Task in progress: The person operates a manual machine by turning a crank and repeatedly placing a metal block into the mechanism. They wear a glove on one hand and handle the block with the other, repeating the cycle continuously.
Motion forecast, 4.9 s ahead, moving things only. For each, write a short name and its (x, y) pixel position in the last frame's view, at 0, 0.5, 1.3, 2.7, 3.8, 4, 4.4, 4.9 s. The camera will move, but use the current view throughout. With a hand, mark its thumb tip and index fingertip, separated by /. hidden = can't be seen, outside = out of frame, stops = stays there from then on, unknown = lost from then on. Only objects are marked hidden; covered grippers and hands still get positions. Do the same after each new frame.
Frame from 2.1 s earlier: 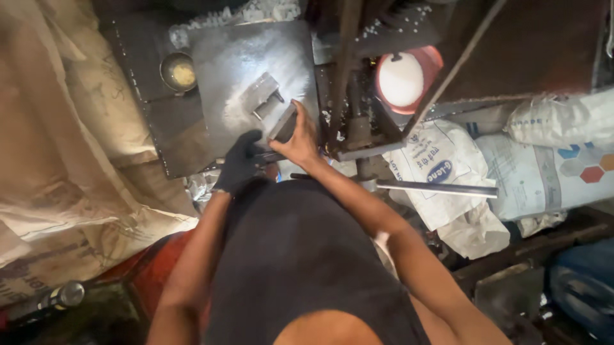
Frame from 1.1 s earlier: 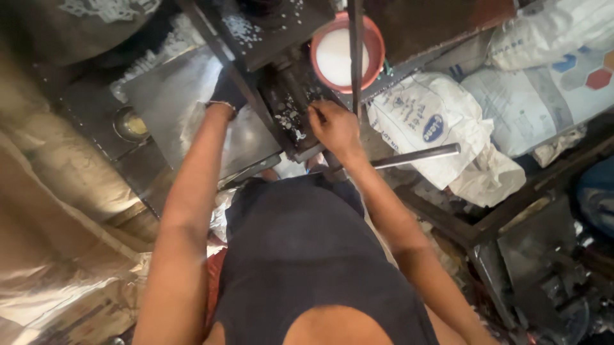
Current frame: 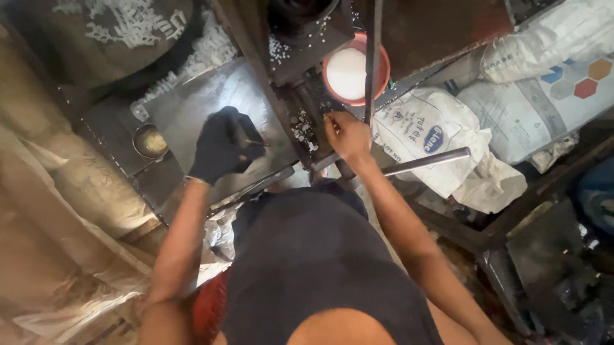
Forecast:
metal mould block with guide pins: (247, 136) (247, 142) (217, 139) (199, 146) (211, 146) (211, 146) (214, 135) (225, 112)
flat metal mould plate: hidden hidden hidden hidden (248, 135) (240, 154) (235, 135) (234, 117)
left hand: (248, 151)/(238, 117) (249, 155)/(237, 127) (192, 126)/(197, 123) (215, 160)/(198, 159) (252, 145)/(240, 135) (236, 176)/(225, 165) (216, 154)/(199, 138) (238, 134)/(215, 110)
right hand: (327, 119)/(328, 115) (324, 125)/(325, 120) (236, 144)/(237, 146) (212, 149)/(196, 138) (289, 162)/(287, 153) (246, 164)/(252, 132) (229, 145)/(242, 121) (320, 127)/(321, 123)

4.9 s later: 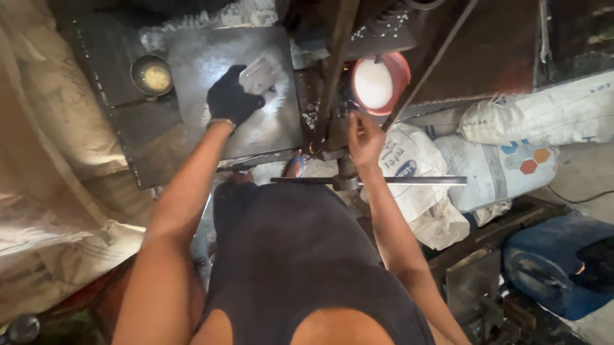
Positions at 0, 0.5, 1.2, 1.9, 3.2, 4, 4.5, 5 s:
metal mould block with guide pins: (255, 74) (300, 43) hidden hidden hidden hidden hidden hidden
flat metal mould plate: (264, 82) (303, 51) hidden hidden hidden hidden hidden hidden
steel crank bar: (346, 181) (346, 181) (346, 181) (340, 180) (368, 176) (392, 179) stops
left hand: (263, 100)/(246, 69) (303, 63)/(285, 37) (304, 64)/(304, 53) (270, 184)/(269, 175) (320, 153)/(313, 137) (346, 104)/(349, 103) stops
right hand: (350, 117)/(351, 114) (354, 110)/(356, 109) (357, 111)/(359, 113) (353, 158)/(339, 167) (440, 137)/(432, 146) outside outside outside

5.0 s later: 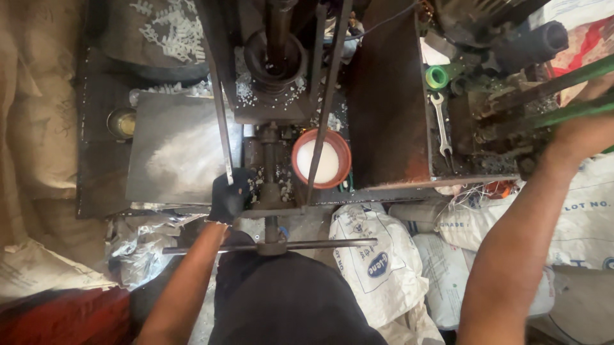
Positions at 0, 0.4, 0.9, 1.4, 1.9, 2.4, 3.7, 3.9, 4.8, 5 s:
green machine lever: (607, 146) (604, 154) (609, 142) (571, 167) hidden hidden hidden hidden hidden hidden
left hand: (244, 174)/(251, 173) (244, 176)/(252, 176) (242, 169)/(247, 170) (212, 256)/(209, 240) (196, 257)/(191, 255) (208, 243)/(204, 241) (241, 145)/(239, 137) (247, 135)/(243, 125) (149, 165)/(143, 153) (133, 178)/(135, 173)
right hand: (603, 83)/(590, 88) (598, 87)/(595, 88) (602, 144)/(586, 144) (599, 160)/(588, 162) (383, 226)/(375, 234) (394, 240)/(375, 249) (287, 127)/(286, 126) (287, 132)/(284, 132) (178, 184)/(186, 172) (149, 174)/(182, 143)

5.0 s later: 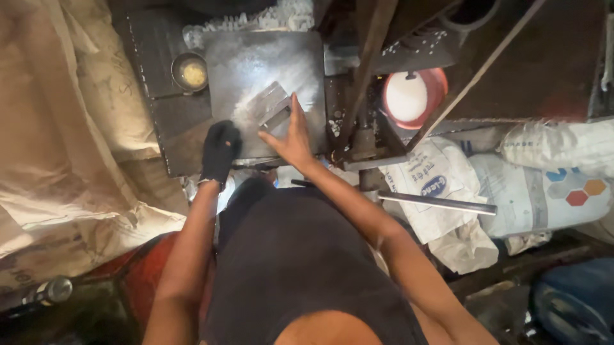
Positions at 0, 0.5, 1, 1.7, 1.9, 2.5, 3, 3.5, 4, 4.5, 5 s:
metal mould block with guide pins: (268, 102) (268, 102) (268, 102) (278, 99) (269, 116) (298, 116) (290, 119) (270, 104) (270, 100) (270, 96) (263, 103)
flat metal mould plate: (276, 118) (286, 127) (329, 81) hidden hidden hidden hidden hidden hidden hidden hidden
small white moulded plastic piece: hidden hidden hidden hidden hidden hidden hidden (278, 113) (286, 122) outside hidden
left hand: (234, 133)/(232, 127) (276, 163)/(267, 133) (327, 90)/(321, 74) (287, 99)/(282, 74) (284, 136)/(273, 89) (306, 130)/(304, 97) (286, 140)/(296, 93) (260, 89)/(261, 79) (257, 84)/(256, 76) (272, 130)/(247, 97) (266, 115)/(252, 105)
right hand: (261, 132)/(295, 94) (272, 144)/(300, 102) (384, 129)/(385, 125) (383, 124)/(385, 122) (383, 126)/(384, 123) (382, 124)/(384, 122) (380, 129)/(383, 125) (279, 115)/(279, 117) (296, 127)/(293, 128) (284, 41)/(283, 26) (272, 90)/(263, 81)

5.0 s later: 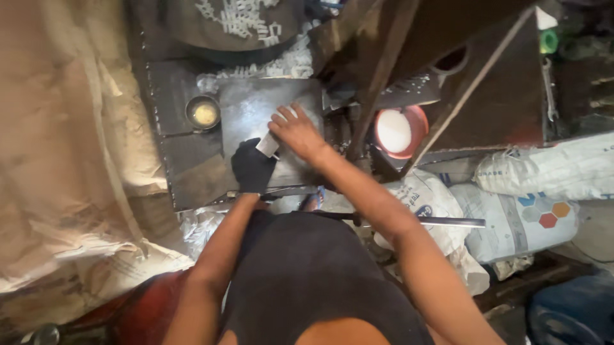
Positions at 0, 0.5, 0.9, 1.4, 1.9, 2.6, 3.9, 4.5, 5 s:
metal mould block with guide pins: (270, 143) (269, 145) (269, 145) (269, 145) (279, 138) (333, 97) hidden hidden hidden
flat metal mould plate: hidden hidden hidden (290, 161) (289, 146) (336, 103) hidden hidden hidden
steel crank bar: (361, 218) (361, 218) (361, 218) (361, 218) (361, 218) (361, 218) (358, 220) (371, 218) (374, 217)
left hand: (274, 153)/(262, 144) (324, 149)/(315, 132) (326, 123)/(323, 114) (279, 180)/(270, 166) (287, 159)/(268, 135) (334, 115)/(322, 86) (298, 162)/(300, 162) (316, 230)/(311, 226) (327, 220)/(320, 208)
right hand: (281, 131)/(272, 124) (380, 163)/(380, 162) (375, 162)/(376, 161) (291, 169)/(309, 144) (292, 152)/(296, 140) (378, 159)/(380, 158) (380, 204)/(379, 200) (477, 212)/(457, 201) (465, 190)/(443, 196)

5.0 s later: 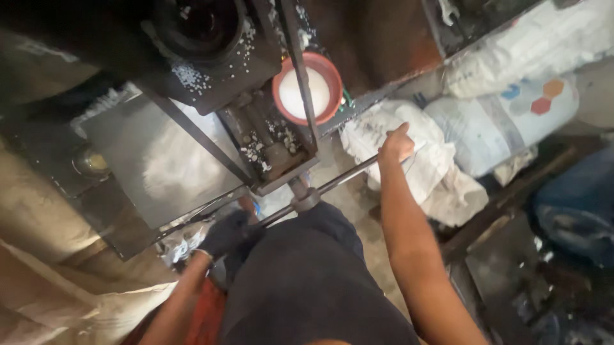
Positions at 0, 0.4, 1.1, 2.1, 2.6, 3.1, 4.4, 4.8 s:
steel crank bar: (305, 199) (326, 198) (326, 198) (326, 198) (326, 198) (312, 197) (302, 202) (311, 199)
left hand: (255, 224)/(250, 211) (262, 153)/(264, 139) (262, 144)/(268, 141) (266, 148)/(271, 145) (267, 152)/(263, 145) (260, 232)/(250, 230) (238, 192)/(246, 188) (217, 181)/(217, 175)
right hand: (407, 122)/(390, 136) (528, 47)/(546, 34) outside outside outside outside (214, 257)/(214, 252) (229, 218)/(231, 217)

